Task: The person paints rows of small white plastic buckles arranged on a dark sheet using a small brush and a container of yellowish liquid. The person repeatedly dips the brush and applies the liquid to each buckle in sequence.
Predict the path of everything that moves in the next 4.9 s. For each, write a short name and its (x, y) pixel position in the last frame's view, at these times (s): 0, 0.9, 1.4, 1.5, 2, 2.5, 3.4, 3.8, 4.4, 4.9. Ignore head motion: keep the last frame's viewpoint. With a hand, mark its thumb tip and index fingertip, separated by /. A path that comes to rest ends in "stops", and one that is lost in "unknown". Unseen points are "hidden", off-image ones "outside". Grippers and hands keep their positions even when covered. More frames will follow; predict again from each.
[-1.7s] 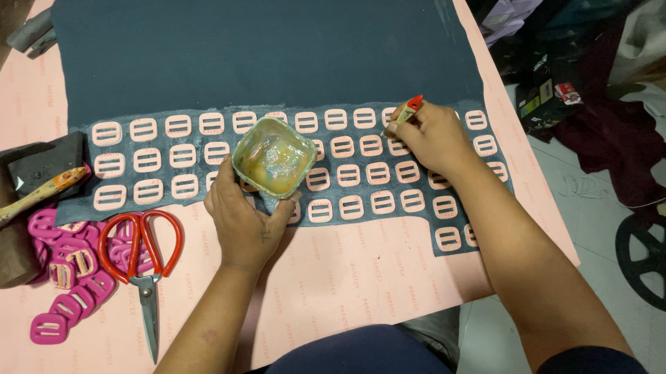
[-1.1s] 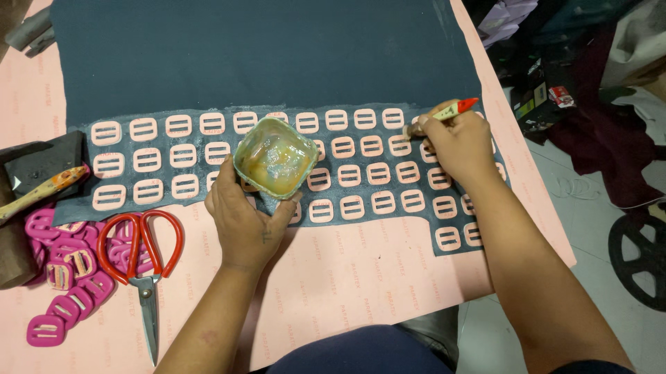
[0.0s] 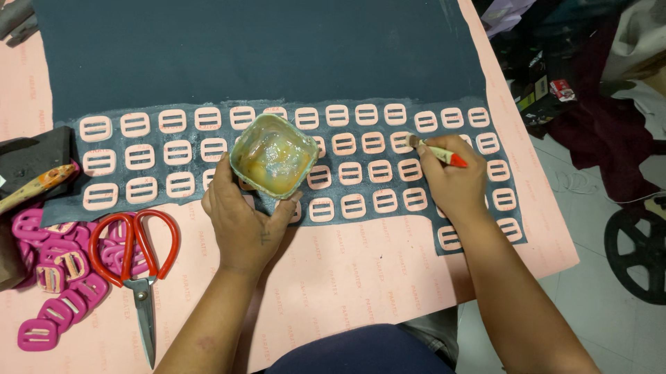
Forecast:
small brush with red-tipped handle: (438, 153) (437, 137) (436, 119) (436, 120) (424, 129) (436, 144) (441, 138) (450, 143) (419, 110) (416, 138)
right hand: (423, 146)/(428, 144) (419, 133)/(416, 137) (421, 115)/(418, 128) (422, 113)/(416, 129) (406, 130)/(408, 143) (418, 141)/(416, 150) (424, 138)/(428, 134) (435, 146)/(433, 150) (402, 123)/(402, 119) (390, 147)/(400, 147)

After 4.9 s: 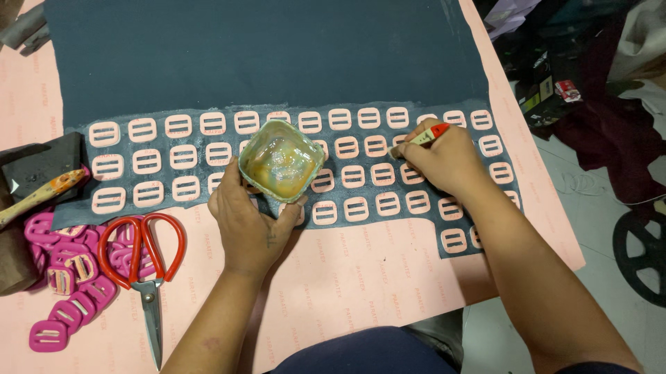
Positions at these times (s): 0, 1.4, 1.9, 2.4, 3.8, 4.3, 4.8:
small brush with red-tipped handle: (419, 139) (533, 172) (541, 165) (546, 171) (444, 155) (475, 189) (402, 236)
square container of yellowish liquid: (281, 161) (307, 190) (371, 264) (371, 264) (371, 264) (371, 264) (345, 232)
dark sheet with rows of buckles: (281, 83) (281, 83) (281, 83) (300, 82) hidden (178, 90) (178, 90)
left hand: (302, 204)/(238, 159) (320, 231)/(268, 179) (351, 301)/(314, 220) (138, 102)/(90, 86) unknown
right hand: (394, 149)/(404, 148) (519, 164)/(518, 160) (528, 160)/(527, 156) (530, 167)/(529, 165) (430, 154)/(430, 149) (461, 185)/(468, 178) (396, 246)/(392, 228)

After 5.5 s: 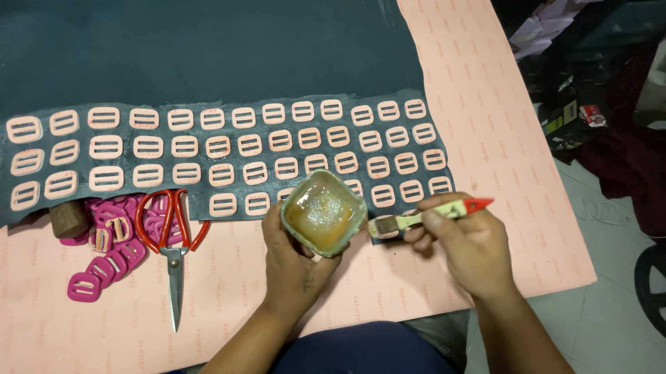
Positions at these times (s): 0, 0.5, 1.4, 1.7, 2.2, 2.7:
small brush with red-tipped handle: (432, 216) (431, 133) (399, 129) (399, 121) (419, 131) (419, 124)
square container of yellowish liquid: (324, 213) (317, 220) (322, 224) (323, 224) (330, 228) (355, 248)
left hand: (344, 246)/(285, 200) (340, 254)/(278, 207) (342, 258)/(285, 208) (345, 257)/(287, 207) (351, 262)/(290, 209) (338, 322)/(315, 260)
right hand: (434, 211)/(426, 204) (421, 129)/(417, 132) (393, 131)/(397, 134) (388, 124)/(395, 123) (406, 133)/(410, 134) (408, 127)/(414, 126)

